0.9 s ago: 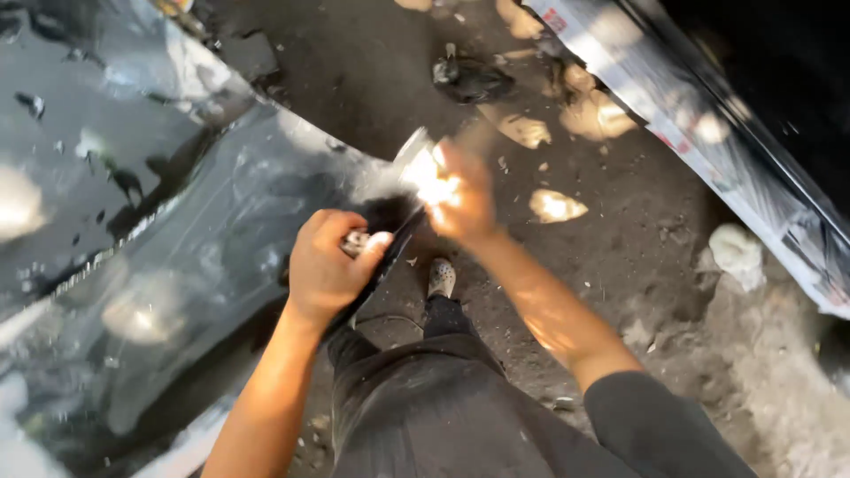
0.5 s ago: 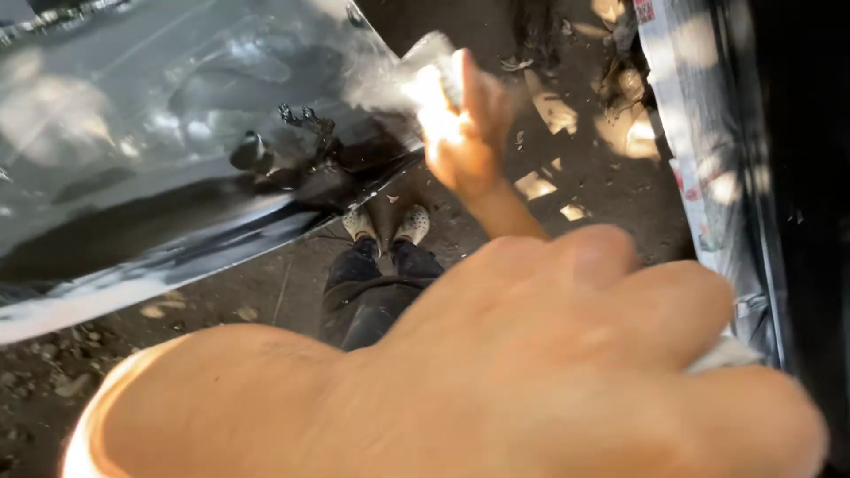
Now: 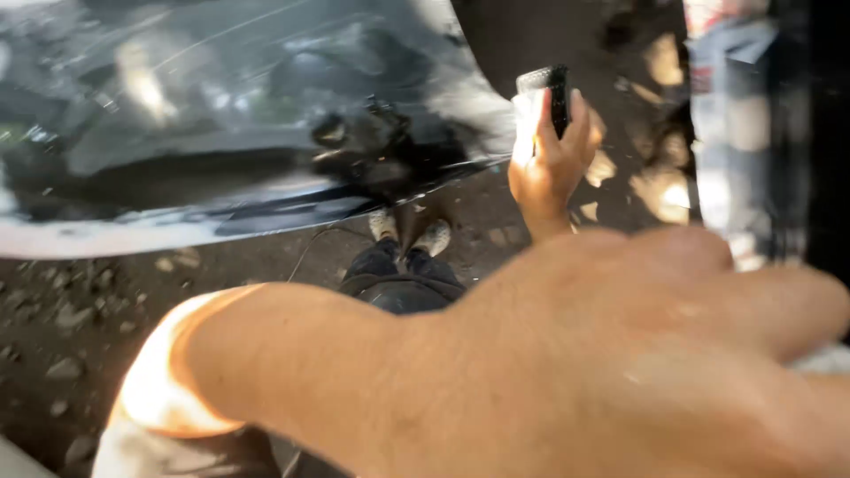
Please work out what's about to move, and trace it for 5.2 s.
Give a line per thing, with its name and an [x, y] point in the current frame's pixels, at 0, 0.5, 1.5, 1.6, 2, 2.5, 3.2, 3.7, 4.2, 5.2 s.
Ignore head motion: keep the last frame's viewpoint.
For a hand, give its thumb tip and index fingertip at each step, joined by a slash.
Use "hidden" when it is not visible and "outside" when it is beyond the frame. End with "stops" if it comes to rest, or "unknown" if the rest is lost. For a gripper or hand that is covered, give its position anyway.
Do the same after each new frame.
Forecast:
dark sanding block with sandpaper: [542, 98] [525, 95] [407, 16] [409, 19] outside outside outside outside outside outside
crumpled white rag: [823, 358] [395, 143] [365, 147] [364, 144] [346, 74] [336, 35] [336, 36] [339, 22] [341, 10] outside
left hand: outside/[761, 413] [408, 193]/[410, 152] [387, 170]/[381, 151] [383, 167]/[375, 149] [376, 98]/[356, 68] [363, 35]/[335, 8] [367, 35]/[338, 13] [369, 20]/outside outside outside
right hand: [509, 117]/[520, 81] [533, 126]/[533, 93] [405, 75]/[401, 33] [412, 62]/[405, 17] outside outside outside outside outside outside

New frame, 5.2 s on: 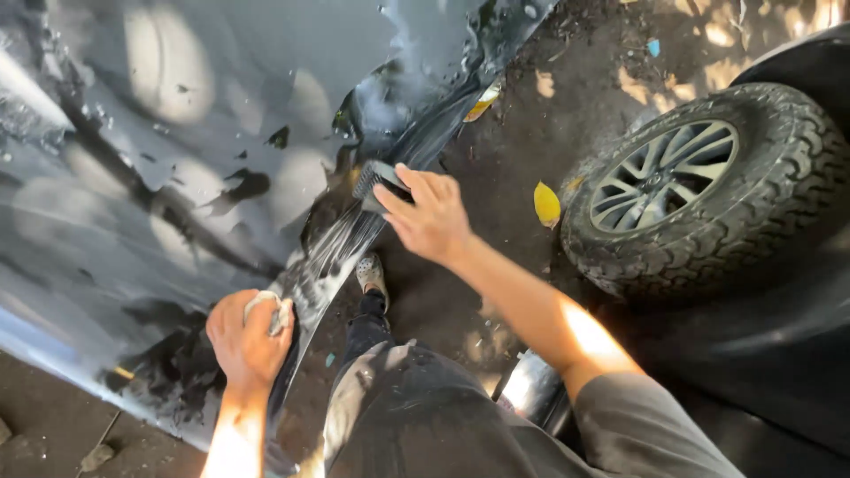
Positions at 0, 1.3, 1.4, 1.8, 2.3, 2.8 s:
dark sanding block with sandpaper: [382, 187] outside outside outside outside outside
crumpled white rag: [272, 312] [536, 2] outside outside outside outside
left hand: [287, 301]/[272, 299] [545, 16]/outside outside outside outside outside
right hand: [419, 146]/[429, 153] outside outside outside outside outside

